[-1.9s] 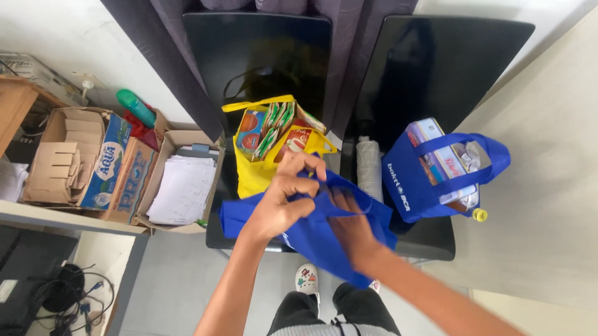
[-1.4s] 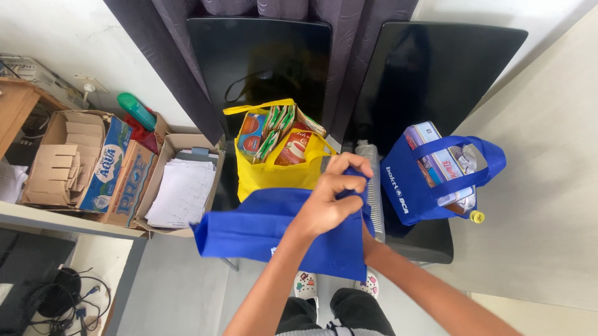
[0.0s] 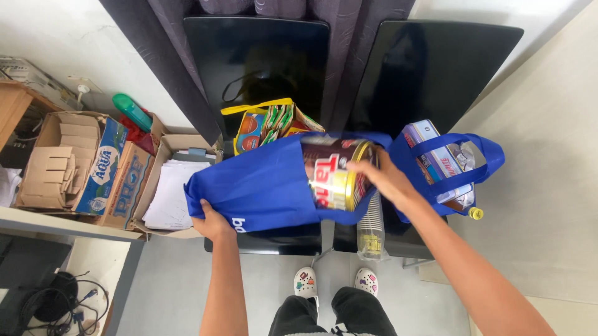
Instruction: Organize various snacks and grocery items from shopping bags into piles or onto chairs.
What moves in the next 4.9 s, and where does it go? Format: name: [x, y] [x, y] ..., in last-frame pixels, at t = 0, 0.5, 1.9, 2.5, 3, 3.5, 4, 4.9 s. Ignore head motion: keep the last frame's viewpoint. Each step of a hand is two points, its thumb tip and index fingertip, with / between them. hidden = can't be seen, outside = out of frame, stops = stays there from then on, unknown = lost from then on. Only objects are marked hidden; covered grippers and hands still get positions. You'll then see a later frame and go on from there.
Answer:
blue bakti BCA tote bag: [262, 189] [221, 208] [231, 225] [223, 222] [221, 223] [213, 228] [187, 224] [400, 207]
round Tango wafer tin: [338, 175] [348, 207] [303, 223] [304, 228] [318, 218] [312, 217] [311, 223] [308, 233]
left hand: [203, 200]/[200, 197] [142, 205]/[138, 210] [213, 275]/[224, 264] [203, 274]/[214, 260] [202, 277]/[213, 263] [193, 282]/[202, 267] [165, 288]/[176, 265] [306, 210]/[271, 191]
right hand: [351, 168]/[368, 151] [377, 188]/[371, 156] [283, 237]/[299, 195] [287, 255]/[301, 210] [307, 233]/[325, 193] [290, 235]/[317, 195] [294, 226]/[310, 200] [465, 189]/[440, 173]

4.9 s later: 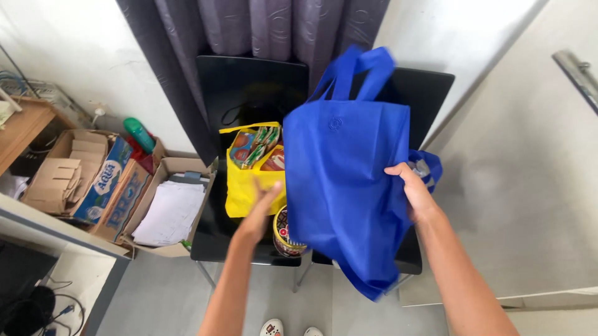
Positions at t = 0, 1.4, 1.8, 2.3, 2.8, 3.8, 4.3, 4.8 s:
blue bakti BCA tote bag: [348, 187] [328, 199] [340, 187] [355, 187] [349, 204] [157, 231] [128, 268] [176, 279]
left hand: [277, 186]/[253, 180] [292, 170]/[290, 164] [353, 217]/[356, 203] [277, 201]/[283, 198] [264, 253]/[252, 234] [115, 242]/[100, 230] [100, 275]/[92, 272] [154, 290]/[150, 290]
right hand: [389, 169]/[376, 162] [414, 187]/[421, 184] [371, 176]/[374, 169] [418, 171]/[409, 166] [403, 172]/[397, 159] [200, 223]/[205, 217] [163, 252]/[168, 243] [201, 270]/[193, 262]

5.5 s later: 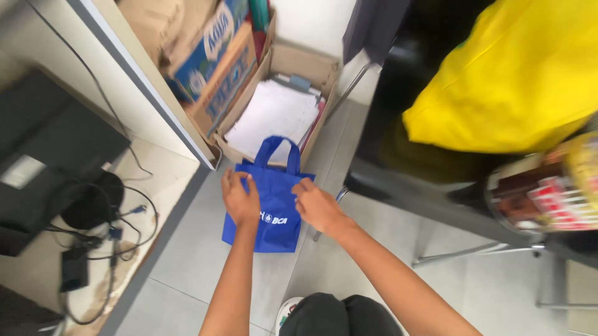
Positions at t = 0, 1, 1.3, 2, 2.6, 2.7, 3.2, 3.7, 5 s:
blue bakti BCA tote bag with groceries: outside outside outside outside outside outside [587, 234] [557, 221] [563, 254]
right hand: [300, 203]/[297, 194] outside outside outside outside outside outside outside outside

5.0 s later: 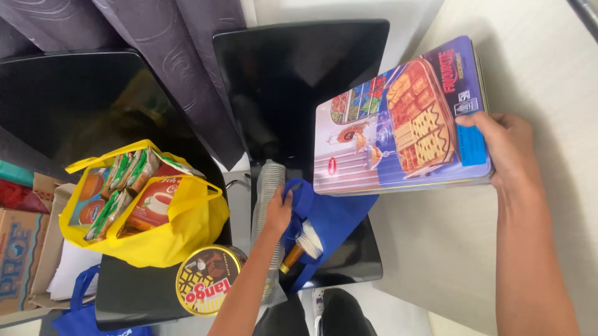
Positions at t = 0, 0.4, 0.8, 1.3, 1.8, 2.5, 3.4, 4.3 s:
blue bakti BCA tote bag with groceries: [329, 219] [331, 222] [324, 219] [325, 219] [326, 220] [323, 221] [299, 229] [288, 268]
rectangular Monde biscuit tin: [402, 126] [390, 135] [388, 139] [369, 153] [366, 154] [366, 152] [379, 178] [376, 239]
left hand: [290, 191]/[287, 186] [303, 210]/[304, 206] [300, 226]/[290, 207] [308, 257]/[316, 223] [318, 227]/[319, 223] [319, 174]/[318, 164] [310, 168]/[302, 151] [257, 244]/[276, 231]
right hand: [465, 118]/[471, 121] [454, 135]/[455, 139] [453, 143]/[452, 148] [432, 165]/[424, 158] [427, 172]/[418, 163] [442, 183]/[424, 171] [449, 217]/[435, 204] [472, 293]/[448, 270]

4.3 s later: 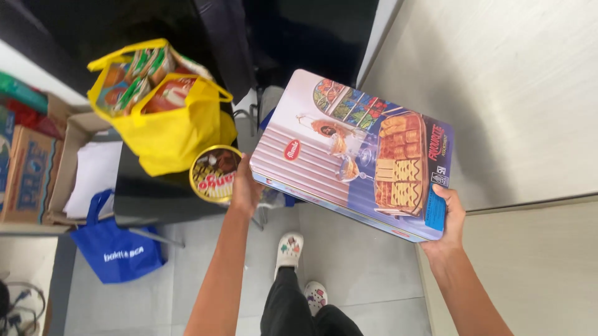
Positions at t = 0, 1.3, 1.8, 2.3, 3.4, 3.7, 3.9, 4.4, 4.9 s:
blue bakti BCA tote bag with groceries: [285, 196] [285, 196] [285, 196] [285, 196] [285, 196] [285, 196] [285, 196] [285, 196] [325, 131]
rectangular Monde biscuit tin: [355, 154] [284, 153] [269, 129] [245, 113] [303, 109] [247, 81] [245, 69] [215, 28] [215, 46]
small white plastic packet: hidden [237, 257] [181, 264] [140, 242] [189, 163] stops
left hand: [244, 156]/[263, 150] [232, 263]/[222, 256] [187, 263]/[178, 259] [129, 238]/[127, 227] [183, 144]/[170, 136] [231, 104]/[203, 108] [216, 89]/[196, 92] [187, 55]/[173, 47] [187, 68]/[173, 58]
right hand: [437, 186]/[418, 174] [338, 182]/[328, 154] [346, 179]/[334, 137] [345, 153]/[326, 127] [365, 147]/[356, 138] [303, 134]/[304, 125] [300, 128]/[296, 127] [284, 201]/[282, 204] [321, 179]/[334, 173]

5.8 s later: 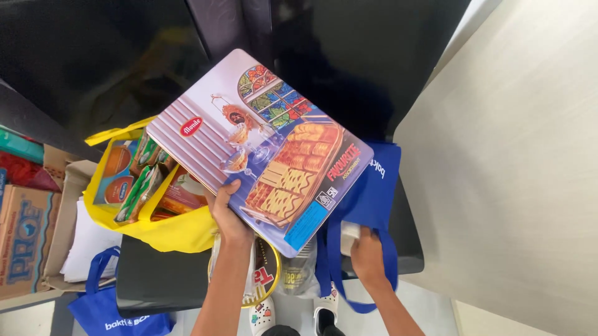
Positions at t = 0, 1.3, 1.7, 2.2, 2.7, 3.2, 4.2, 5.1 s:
blue bakti BCA tote bag with groceries: [366, 201] [385, 202] [385, 202] [385, 202] [385, 202] [345, 190] [341, 181] [367, 169]
rectangular Monde biscuit tin: [261, 151] [268, 150] [246, 166] [154, 199] [180, 195] [180, 193] [220, 190] [303, 172]
sleeve of white cups: [350, 238] [452, 198] [520, 139] [335, 173] [304, 170] [311, 172] [311, 172] hidden
left hand: [235, 186]/[218, 162] [247, 182]/[224, 167] [211, 199]/[185, 170] [108, 235]/[92, 195] [132, 225]/[129, 195] [139, 225]/[137, 196] [181, 224]/[171, 194] [268, 185]/[249, 162]
right hand: [359, 240]/[360, 228] [498, 190]/[492, 177] outside [359, 198]/[355, 158] [303, 215]/[296, 185] [348, 218]/[365, 213] [328, 209]/[341, 198] [369, 197]/[373, 206]

